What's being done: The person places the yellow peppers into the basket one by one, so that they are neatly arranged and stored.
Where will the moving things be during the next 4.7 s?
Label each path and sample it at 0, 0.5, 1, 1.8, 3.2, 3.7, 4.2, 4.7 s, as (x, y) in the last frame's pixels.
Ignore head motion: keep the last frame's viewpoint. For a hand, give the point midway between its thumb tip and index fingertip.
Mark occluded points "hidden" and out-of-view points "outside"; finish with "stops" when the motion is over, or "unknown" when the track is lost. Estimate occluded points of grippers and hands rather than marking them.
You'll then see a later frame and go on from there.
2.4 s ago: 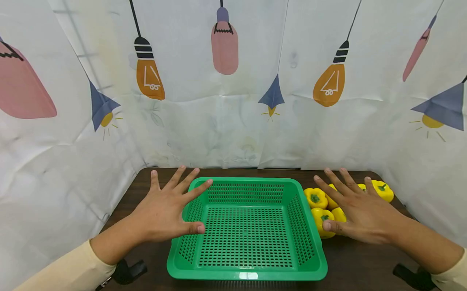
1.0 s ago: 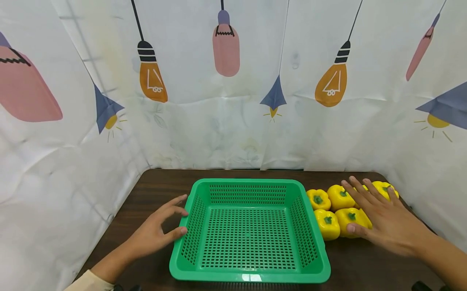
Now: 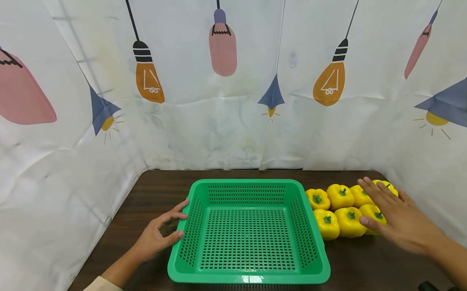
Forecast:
yellow bell pepper: (372, 217) (372, 217) (372, 217) (372, 217) (379, 218) (382, 211) (385, 202) (383, 197)
right hand: (358, 201) (362, 206) (371, 215) (373, 219) (378, 218) (382, 210) (384, 202) (382, 198)

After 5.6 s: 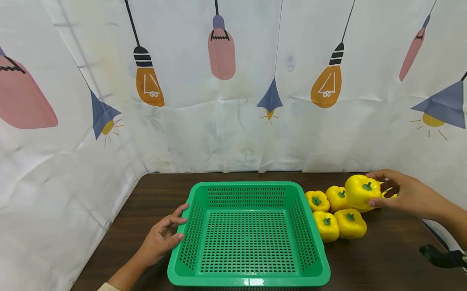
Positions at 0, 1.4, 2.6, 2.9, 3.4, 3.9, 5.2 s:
yellow bell pepper: (363, 192) (331, 190) (308, 188) (303, 187) (296, 185) (288, 185) (267, 185)
right hand: (363, 191) (331, 190) (306, 187) (301, 187) (293, 185) (285, 185) (262, 185)

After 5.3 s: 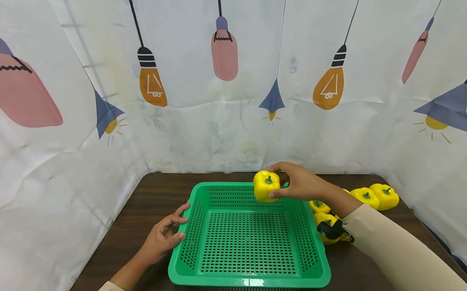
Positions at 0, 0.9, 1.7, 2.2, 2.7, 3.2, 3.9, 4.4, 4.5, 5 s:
yellow bell pepper: (266, 186) (252, 191) (241, 196) (235, 198) (230, 202) (225, 206) (219, 207) (215, 207) stops
right hand: (262, 186) (247, 190) (236, 195) (230, 198) (224, 201) (219, 205) (212, 207) (208, 208) stops

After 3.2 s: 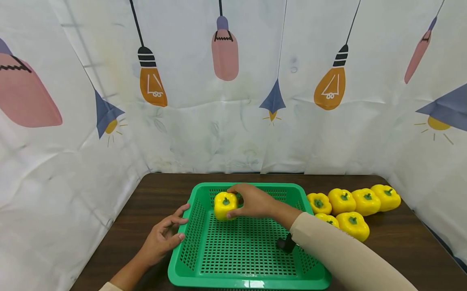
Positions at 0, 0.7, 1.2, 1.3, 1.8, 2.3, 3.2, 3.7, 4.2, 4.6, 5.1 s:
yellow bell pepper: (225, 206) (219, 208) (215, 208) stops
right hand: (219, 206) (213, 208) (208, 209) (207, 209) (206, 208) (208, 205) (234, 189) (251, 185) (267, 185) (281, 186) (298, 189)

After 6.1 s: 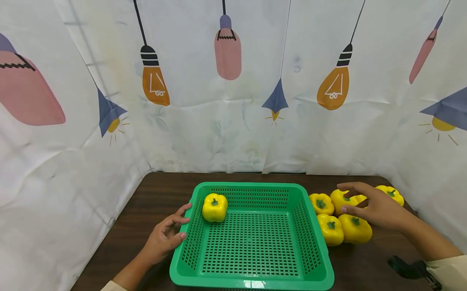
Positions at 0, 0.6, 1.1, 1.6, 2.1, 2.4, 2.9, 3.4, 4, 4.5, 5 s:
yellow bell pepper: (356, 229) (356, 229) (356, 229) (356, 229) (356, 229) (356, 228) (358, 223) (360, 214) (355, 205) (343, 202) (334, 201)
right hand: (335, 200) (349, 210) (354, 220) (356, 225) (356, 227) (356, 227) (360, 222) (363, 211) (357, 201) (345, 199) (335, 198)

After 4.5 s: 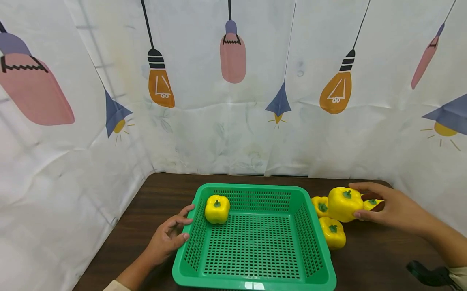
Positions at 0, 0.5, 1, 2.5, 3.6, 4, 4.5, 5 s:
yellow bell pepper: (345, 205) (335, 203) (322, 201) (286, 203) (267, 202) (260, 202) (252, 205) (245, 208)
right hand: (347, 202) (337, 201) (323, 199) (284, 202) (263, 200) (257, 200) (248, 203) (241, 206)

